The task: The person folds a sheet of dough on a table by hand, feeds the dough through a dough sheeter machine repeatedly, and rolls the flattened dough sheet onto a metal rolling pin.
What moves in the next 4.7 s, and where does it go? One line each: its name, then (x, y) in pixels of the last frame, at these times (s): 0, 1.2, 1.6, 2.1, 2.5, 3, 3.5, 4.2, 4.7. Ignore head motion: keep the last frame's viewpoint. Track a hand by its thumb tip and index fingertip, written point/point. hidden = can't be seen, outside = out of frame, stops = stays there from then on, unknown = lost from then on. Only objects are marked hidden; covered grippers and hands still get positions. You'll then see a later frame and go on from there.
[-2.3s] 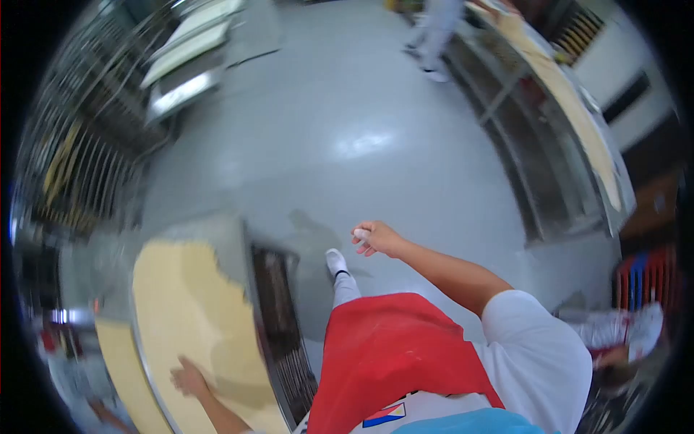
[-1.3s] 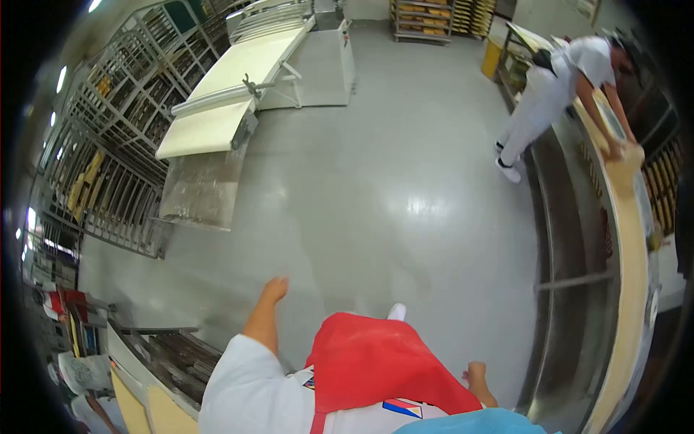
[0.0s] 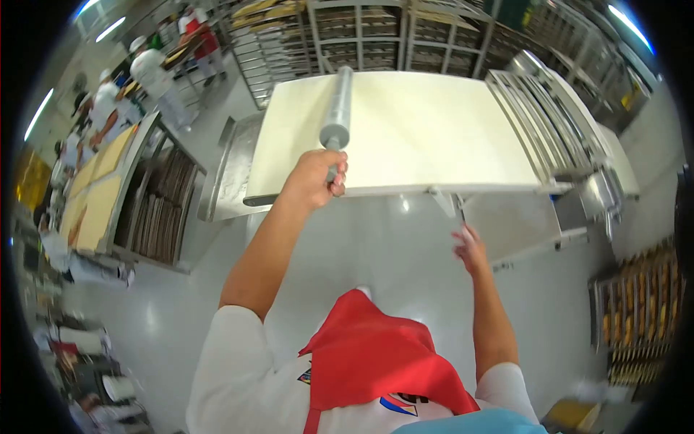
metal rolling pin: (338, 106) (317, 111) (319, 124) (312, 110) (312, 110) (312, 110) (312, 110) (312, 110) hidden
left hand: (342, 159)/(342, 161) (321, 179)/(318, 178) (326, 192)/(320, 185) (336, 252)/(338, 260) (361, 277)/(358, 282) (363, 257)/(362, 263) (348, 339)/(349, 346) (340, 292)/(340, 297) (507, 228)/(502, 230)
right hand: (463, 236)/(461, 230) (333, 111)/(324, 125) (380, 132)/(374, 133) (584, 114)/(581, 105) (599, 137)/(593, 136) (576, 114)/(572, 111) (492, 105)/(488, 104) (499, 153)/(497, 144) (557, 355)/(558, 356)

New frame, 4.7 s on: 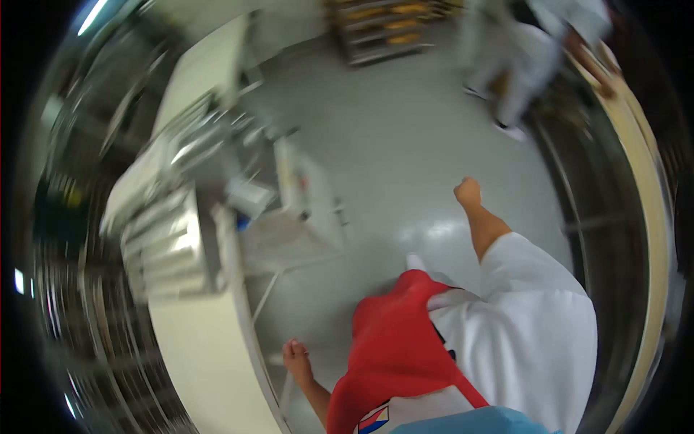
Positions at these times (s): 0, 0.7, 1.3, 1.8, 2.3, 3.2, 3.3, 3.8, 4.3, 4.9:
left hand: (297, 346)/(301, 347) (361, 221)/(359, 223) (444, 81)/(439, 75) (478, 99)/(474, 94) (480, 89)/(474, 85) (490, 87)/(485, 87) (507, 84)/(502, 86) (575, 81)/(573, 84) (610, 82)/(610, 85) (622, 93)/(619, 93)
right hand: (456, 193)/(456, 185) (546, 249)/(550, 245) (511, 284)/(515, 295) (569, 265)/(569, 276) (570, 259)/(573, 276) (532, 276)/(527, 284) (527, 266)/(522, 275) (586, 190)/(582, 191) (643, 150)/(640, 145) (647, 148)/(644, 148)

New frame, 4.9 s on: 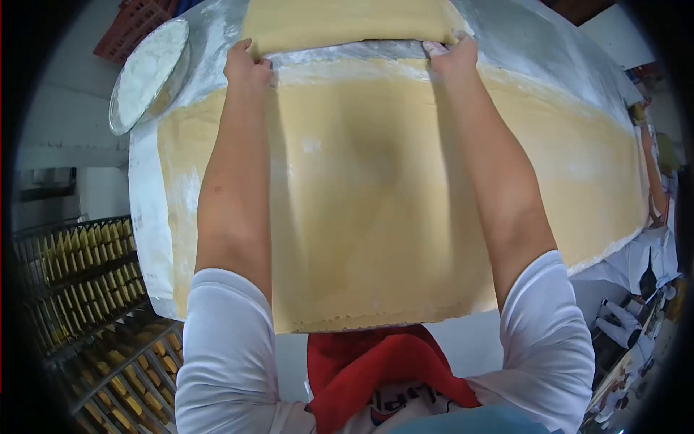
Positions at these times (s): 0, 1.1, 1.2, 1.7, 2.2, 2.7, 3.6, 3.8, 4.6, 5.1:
folded dough sheet: (352, 22) (348, 36) (352, 75) (368, 122) (353, 125) (358, 122) (359, 120) (389, 144) outside outside
left hand: (249, 43)/(250, 49) (211, 25)/(207, 24) (214, 81)/(205, 73) (218, 126)/(193, 132) (263, 52)/(254, 61) (263, 40)/(260, 58) (250, 68)/(240, 52) (165, 192)/(125, 128) outside outside
right hand: (457, 31)/(444, 33) (487, 13)/(485, 8) (497, 78)/(501, 66) (515, 115)/(521, 103) (436, 25)/(450, 32) (445, 28)/(448, 29) (452, 45)/(471, 20) (569, 126)/(595, 89) outside outside

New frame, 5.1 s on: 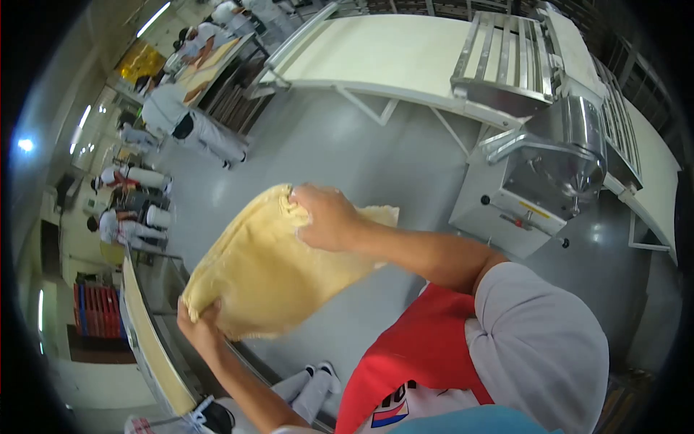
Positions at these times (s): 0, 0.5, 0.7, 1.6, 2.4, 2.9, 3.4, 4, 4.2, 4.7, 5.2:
folded dough sheet: (276, 266) (326, 55) (348, 37) (385, 56) (384, 59) (384, 59) (384, 59) (385, 53) (384, 55) (407, 64) (437, 74)
sheeter control lever with black knobs: (523, 222) (523, 222) (523, 222) (523, 222) (523, 222) (523, 222) (523, 222) (489, 204) (512, 211) stops
left hand: (215, 304)/(199, 287) (252, 40)/(249, 28) (276, 12)/(276, 4) (336, 49)/(335, 42) (310, 53)/(304, 48) (289, 82)/(282, 80) (321, 62)/(311, 53) (329, 62)/(323, 54) (331, 62)/(324, 52) (341, 38)/(336, 29) (388, 24)/(385, 33)
right hand: (298, 228)/(292, 204) (363, 4)/outside outside (579, 38)/(583, 33) (509, 25)/(508, 24) (427, 16)/(430, 18) (411, 70)/(417, 55) (501, 198)/(497, 198) (520, 204)/(516, 200) (466, 123)/(471, 128) (401, 60)/(399, 61)

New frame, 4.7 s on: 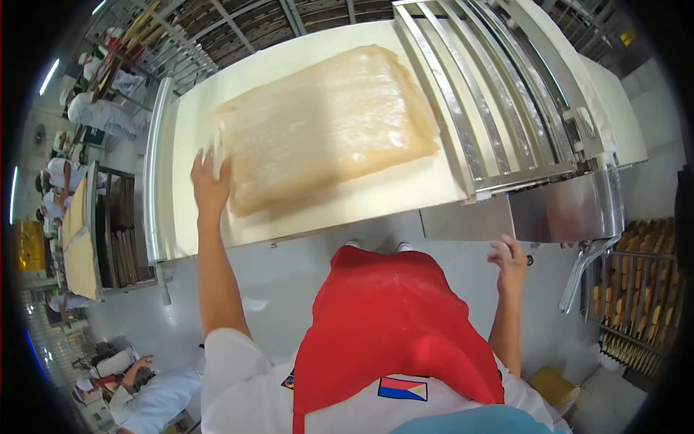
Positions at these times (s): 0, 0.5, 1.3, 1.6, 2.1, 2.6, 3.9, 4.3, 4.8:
folded dough sheet: (323, 128) (366, 123) (424, 115) (444, 105) (454, 104) (452, 90) (448, 83) (451, 103) (566, 108)
left hand: (231, 164)/(210, 150) (280, 90)/(280, 105) (376, 65)/(367, 65) (397, 67)/(385, 65) (435, 123)/(434, 103) (435, 123)/(436, 107) (473, 175)/(484, 147) (476, 171)/(481, 146) (423, 303)/(406, 298)
right hand: (501, 244)/(499, 236) (377, 181)/(370, 182) (417, 161)/(442, 156) (459, 251)/(460, 239) (463, 372)/(468, 370) (468, 377)/(476, 376) (578, 313)/(589, 304) (621, 250)/(624, 238) (617, 193)/(619, 181)

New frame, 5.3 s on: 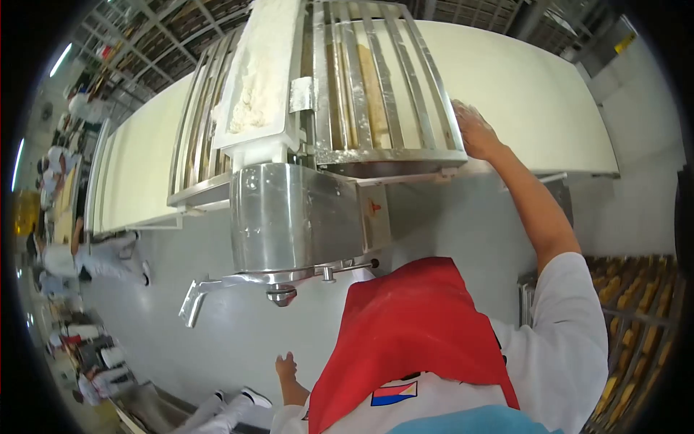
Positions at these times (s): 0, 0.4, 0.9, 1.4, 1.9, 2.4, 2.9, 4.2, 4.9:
folded dough sheet: (363, 95) (373, 90) (376, 97) (386, 93) (400, 89) (411, 83) (414, 82) hidden (441, 86)
left hand: (290, 354)/(281, 357) (362, 394)/(348, 391) (422, 372)/(416, 376) (437, 353)/(427, 357) (388, 307)/(377, 313) (370, 266)/(362, 271) (366, 260)/(363, 265) stops
right hand: (454, 131)/(446, 108) (408, 128)/(390, 107) (402, 131)/(397, 121) (424, 124)/(400, 112) (444, 117)/(424, 106) (459, 118)/(438, 101) (445, 115)/(425, 88) unknown

